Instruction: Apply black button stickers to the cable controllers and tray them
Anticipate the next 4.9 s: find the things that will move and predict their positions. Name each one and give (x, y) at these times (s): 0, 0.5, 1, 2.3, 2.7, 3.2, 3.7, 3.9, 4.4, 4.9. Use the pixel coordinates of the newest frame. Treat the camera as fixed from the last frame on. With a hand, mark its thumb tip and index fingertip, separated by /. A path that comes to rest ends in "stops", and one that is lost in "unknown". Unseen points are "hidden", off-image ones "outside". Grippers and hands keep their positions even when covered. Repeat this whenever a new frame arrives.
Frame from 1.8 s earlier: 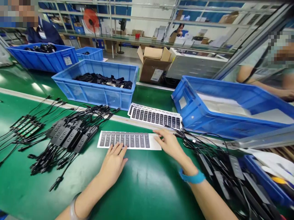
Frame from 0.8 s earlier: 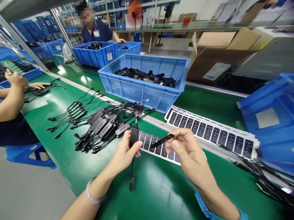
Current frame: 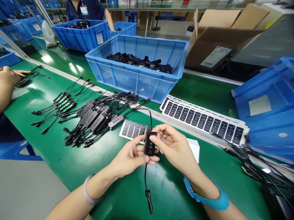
white sticker backing sheet: (157, 140) (157, 140) (157, 140) (157, 140) (151, 136) (153, 137) (158, 138) stops
black cable controller: (149, 144) (149, 143) (149, 143) (147, 141) outside hidden hidden hidden hidden hidden
black cable controller: hidden hidden hidden hidden (115, 121) (115, 121) (115, 121) (116, 122) (138, 133) (145, 141)
black button sticker: (172, 142) (172, 142) (172, 142) (172, 142) (172, 142) (172, 142) (215, 127) (182, 123) (153, 135) (148, 141)
left hand: (155, 157)/(153, 138) (155, 157)/(153, 138) (158, 157)/(152, 138) (153, 146)/(153, 148) (148, 154)/(148, 142) (144, 155)/(149, 144) (122, 131)/(124, 122) (112, 125)/(114, 122) (142, 142)/(141, 132) (152, 154)/(150, 137)
right hand: (150, 135)/(152, 134) (151, 135)/(153, 135) (150, 136)/(151, 134) (149, 139)/(144, 127) outside (182, 140)/(178, 136) (237, 122)/(225, 120) (198, 122)/(194, 119) (156, 128)/(159, 128) (147, 134)/(148, 132)

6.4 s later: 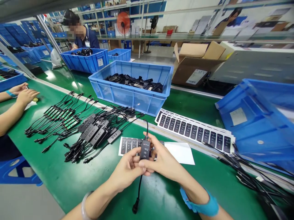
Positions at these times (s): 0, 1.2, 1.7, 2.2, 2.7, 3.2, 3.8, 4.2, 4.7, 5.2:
white sticker backing sheet: (157, 150) (150, 147) (150, 152) (164, 156) stops
black cable controller: (145, 151) outside hidden hidden hidden hidden hidden hidden hidden hidden
black cable controller: (114, 136) (114, 136) (114, 136) (114, 136) (115, 140) (136, 147) (140, 149) stops
black button sticker: (162, 151) (162, 151) (162, 151) (176, 135) (148, 140) (145, 146) (143, 150) stops
left hand: (152, 167)/(150, 152) (146, 166)/(149, 156) (142, 166)/(149, 160) (121, 146)/(123, 140) (114, 141)/(115, 139) (143, 157)/(139, 143) (147, 162)/(143, 144) stops
right hand: (140, 158)/(143, 134) outside (174, 150)/(168, 148) (187, 133)/(185, 135) (153, 137)/(155, 139) (146, 139)/(151, 141) (142, 143)/(147, 142) stops

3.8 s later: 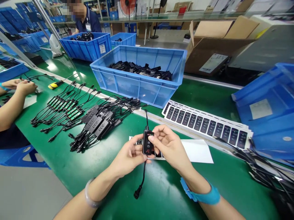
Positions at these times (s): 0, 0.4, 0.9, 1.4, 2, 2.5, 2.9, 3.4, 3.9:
black button sticker: (149, 142) (149, 143) (149, 143) (149, 143) (149, 143) (149, 144) (149, 143) (147, 139) (144, 139)
left hand: (154, 156)/(149, 137) (154, 156)/(150, 137) (154, 156)/(150, 137) (154, 156)/(150, 137) (154, 154)/(150, 137) (156, 154)/(151, 137) (156, 155)/(149, 138) (157, 155)/(154, 153) (149, 144)/(146, 149)
right hand: (149, 136)/(154, 135) (149, 136)/(154, 135) (149, 136)/(154, 135) (149, 136)/(153, 135) (149, 136)/(153, 135) (148, 136)/(152, 135) (148, 136)/(153, 133) (141, 142)/(145, 139) (144, 137)/(141, 128)

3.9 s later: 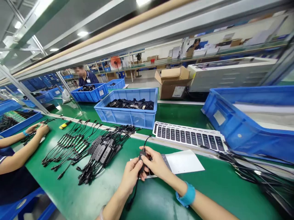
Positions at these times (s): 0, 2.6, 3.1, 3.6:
black cable controller: hidden (131, 157) (140, 158) (140, 158)
left hand: (144, 159)/(145, 166) (136, 162)/(135, 155) (146, 167)/(145, 155) (147, 167)/(146, 155)
right hand: (141, 156)/(138, 148) (145, 149)/(147, 148) (139, 151)/(142, 150) (139, 151)/(142, 150)

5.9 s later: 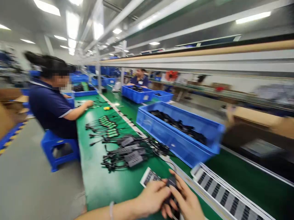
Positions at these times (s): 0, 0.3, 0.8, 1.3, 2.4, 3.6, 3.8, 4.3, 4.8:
white sticker backing sheet: (168, 194) (168, 194) (183, 203) (185, 208) (192, 208) stops
black cable controller: (173, 188) (172, 190) (203, 203) hidden hidden hidden hidden hidden hidden
black cable controller: hidden hidden hidden hidden (138, 149) (178, 192) stops
black button sticker: (173, 186) (173, 189) (203, 203) hidden hidden hidden hidden hidden hidden
black button sticker: (183, 206) (183, 206) (183, 206) (183, 206) (193, 184) (180, 194) stops
left hand: (176, 191)/(181, 202) (178, 189)/(177, 199) (181, 204)/(180, 202) (169, 215)/(180, 211) (136, 158)/(140, 153) (184, 211)/(182, 189) (185, 211)/(182, 190) (186, 211)/(183, 191) (186, 206)/(183, 190)
right hand: (170, 182)/(168, 172) (172, 182)/(169, 170) (204, 189)/(197, 178) unknown

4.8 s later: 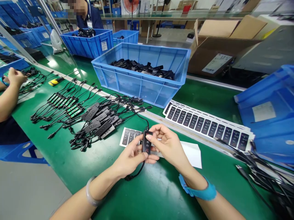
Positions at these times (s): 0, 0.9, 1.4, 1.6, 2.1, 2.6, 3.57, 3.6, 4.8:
white sticker backing sheet: (160, 147) (160, 147) (160, 147) (160, 147) (155, 145) (159, 151) (155, 156) stops
black cable controller: (147, 143) (146, 140) (143, 144) (142, 140) outside hidden hidden hidden hidden
black cable controller: hidden hidden hidden hidden hidden hidden (91, 128) (92, 127) (144, 142)
black button sticker: (147, 143) (146, 139) (143, 141) (142, 137) hidden hidden hidden hidden hidden
black button sticker: (148, 143) (148, 143) (148, 143) (148, 143) (148, 143) (148, 143) (155, 133) (156, 133) (146, 142)
left hand: (153, 153)/(151, 137) (156, 152)/(155, 148) (147, 142)/(147, 150) (149, 143)/(149, 147) (139, 145)/(143, 138) (135, 148)/(142, 141) (95, 130)/(91, 126) (95, 129)/(92, 126) (151, 157)/(147, 134)
right hand: (146, 135)/(150, 133) (141, 143)/(142, 136) (142, 137)/(139, 132) (144, 137)/(142, 133) outside (162, 140)/(157, 135) (164, 129)/(165, 129) (164, 129)/(165, 129) (145, 136)/(149, 132)

